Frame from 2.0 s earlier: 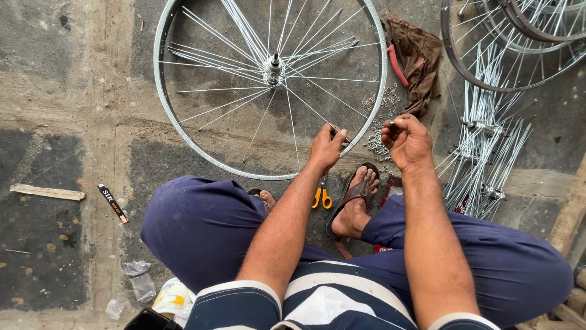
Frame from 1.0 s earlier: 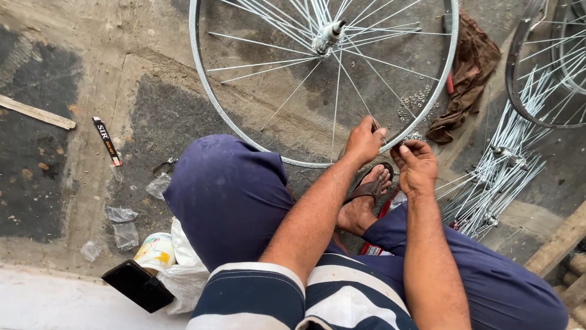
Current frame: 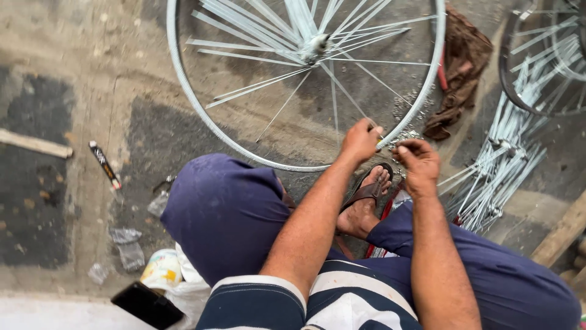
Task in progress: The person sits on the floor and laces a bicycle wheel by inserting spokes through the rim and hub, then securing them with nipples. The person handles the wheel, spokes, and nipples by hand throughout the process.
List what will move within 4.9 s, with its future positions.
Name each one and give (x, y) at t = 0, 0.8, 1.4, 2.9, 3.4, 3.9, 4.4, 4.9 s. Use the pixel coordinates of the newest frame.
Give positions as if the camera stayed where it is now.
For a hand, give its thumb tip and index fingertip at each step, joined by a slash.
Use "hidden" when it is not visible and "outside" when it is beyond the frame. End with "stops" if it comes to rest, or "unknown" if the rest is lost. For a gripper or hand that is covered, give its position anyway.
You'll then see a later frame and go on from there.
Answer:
silver bicycle wheel with hub and loose spokes: (312, 50) (308, 57) (310, 57) (305, 54) (300, 53) (300, 49) (308, 50) (304, 46)
left hand: (380, 128)/(375, 132) (377, 131)/(372, 135) (377, 132)/(373, 136) (378, 138)/(376, 139) (374, 136)/(362, 141) (373, 144)/(366, 145) (378, 143)/(371, 147) (376, 134)/(364, 138)
right hand: (400, 147)/(404, 142) (386, 153)/(397, 146) (389, 152)/(399, 146) (393, 139)/(380, 145) (393, 138)/(395, 137) (397, 128)/(398, 124) (393, 121)/(393, 118) (401, 123)/(402, 119)

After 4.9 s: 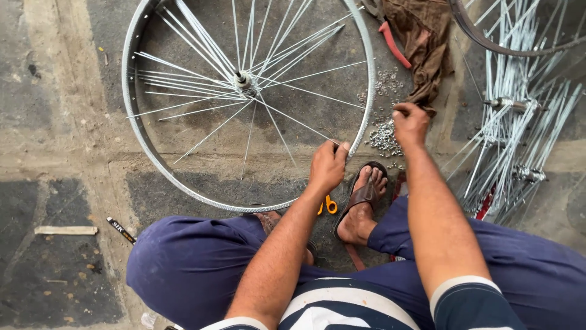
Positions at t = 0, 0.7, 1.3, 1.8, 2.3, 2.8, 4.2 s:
silver bicycle wheel with hub and loose spokes: (244, 83) (250, 80) (251, 84) (259, 87) (257, 76) (258, 73) (254, 90)
left hand: (348, 142)/(340, 148) (352, 143)/(347, 146) (351, 141)/(346, 143) (350, 145)/(349, 151) (308, 139)/(288, 135) (338, 147)/(331, 148) (343, 142)/(341, 149)
right hand: (395, 111)/(395, 106) (413, 126)/(416, 130) (412, 117)/(411, 116) (399, 131)/(402, 125) (381, 120)/(383, 113) (384, 116)/(386, 108) (359, 163)/(367, 154)

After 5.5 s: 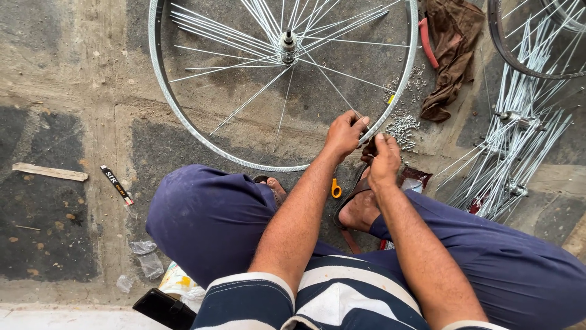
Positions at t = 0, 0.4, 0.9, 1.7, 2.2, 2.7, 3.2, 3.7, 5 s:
silver bicycle wheel with hub and loose spokes: (287, 49) (285, 44) (284, 43) (278, 33) (279, 16) (281, 10) (285, 4) (276, 4) outside
left hand: (368, 118)/(364, 127) (365, 117)/(361, 127) (365, 116)/(359, 121) (364, 115)/(358, 116) (365, 110)/(358, 111) (366, 107)/(354, 110) (314, 62)/(276, 40) (344, 54)/(325, 41) (214, 184)/(208, 181)
right hand: (383, 133)/(375, 137) (383, 129)/(374, 140) (377, 137)/(376, 134) (371, 127)/(378, 116) (373, 120)/(380, 109) (374, 114)/(382, 103) (378, 113)/(387, 102) (369, 108)/(390, 89) (352, 104)/(359, 78)

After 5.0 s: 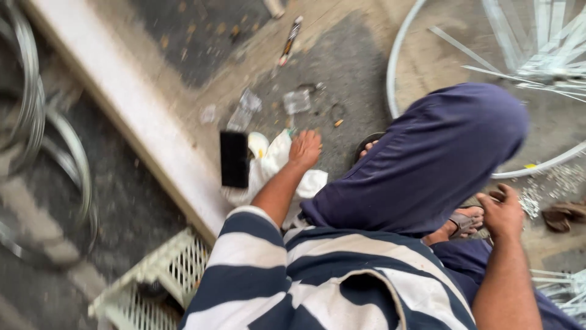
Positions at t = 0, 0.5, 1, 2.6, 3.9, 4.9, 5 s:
silver bicycle wheel with hub and loose spokes: (540, 64) (540, 64) (540, 64) (540, 64) (533, 93) (509, 82) (509, 83)
left hand: (318, 150)/(317, 144) (375, 164)/(374, 160) unknown
right hand: (478, 196)/(499, 185) (477, 207)/(498, 199) (480, 202)/(497, 193) (474, 202)/(490, 192) (454, 183)/(466, 174) (458, 173)/(453, 170) (455, 176)/(452, 174)

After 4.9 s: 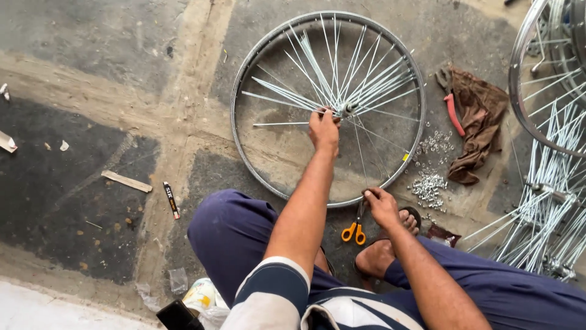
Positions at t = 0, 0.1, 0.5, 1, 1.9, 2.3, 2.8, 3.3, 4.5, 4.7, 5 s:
silver bicycle wheel with hub and loose spokes: (341, 110) (342, 109) (345, 109) (349, 116) (345, 121) (330, 116) (326, 113) (329, 112) (324, 119) stops
left hand: (329, 110)/(330, 108) (331, 110)/(332, 106) (335, 108)/(338, 102) (313, 139)/(283, 135) (368, 194)/(362, 190) (375, 185)/(371, 187) (380, 193)/(373, 189) (380, 194)/(375, 187) (380, 192)/(384, 187) stops
right hand: (367, 191)/(364, 189) (369, 193)/(368, 191) (369, 192)/(366, 192) (358, 200)/(356, 201) (391, 192)/(392, 191) (417, 178)/(415, 183) (428, 195)/(435, 190) (440, 192)/(440, 191) (390, 187)/(391, 189) (385, 189)/(386, 190) (383, 193)/(383, 187)

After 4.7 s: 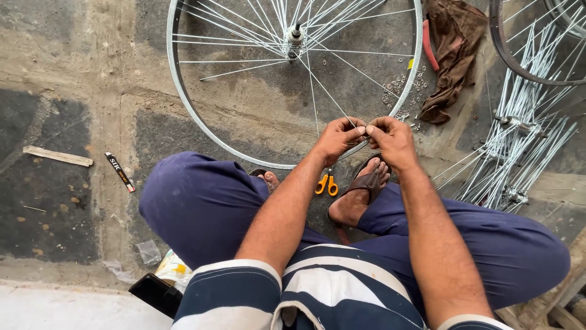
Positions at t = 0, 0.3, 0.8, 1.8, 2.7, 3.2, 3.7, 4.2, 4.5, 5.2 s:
silver bicycle wheel with hub and loose spokes: (294, 42) (293, 42) (293, 42) (300, 40) (298, 44) (297, 46) (297, 48) (296, 42) (297, 49) (299, 56)
left hand: (362, 129)/(364, 126) (362, 130)/(362, 125) (362, 127)/(366, 124) (372, 121)/(366, 129) (369, 124)/(364, 133) (375, 129)/(371, 131) (375, 132)/(368, 132) (375, 127)/(366, 128) (376, 130)/(367, 132) (377, 144)/(370, 145)
right hand: (369, 127)/(369, 127) (369, 133)/(368, 125) (373, 132)/(374, 126) (380, 137)/(389, 131) (379, 142)/(387, 135) (382, 142)/(384, 134) (378, 143)/(381, 135) (379, 139)/(382, 130) (410, 126)/(413, 123) (417, 116)/(417, 114)

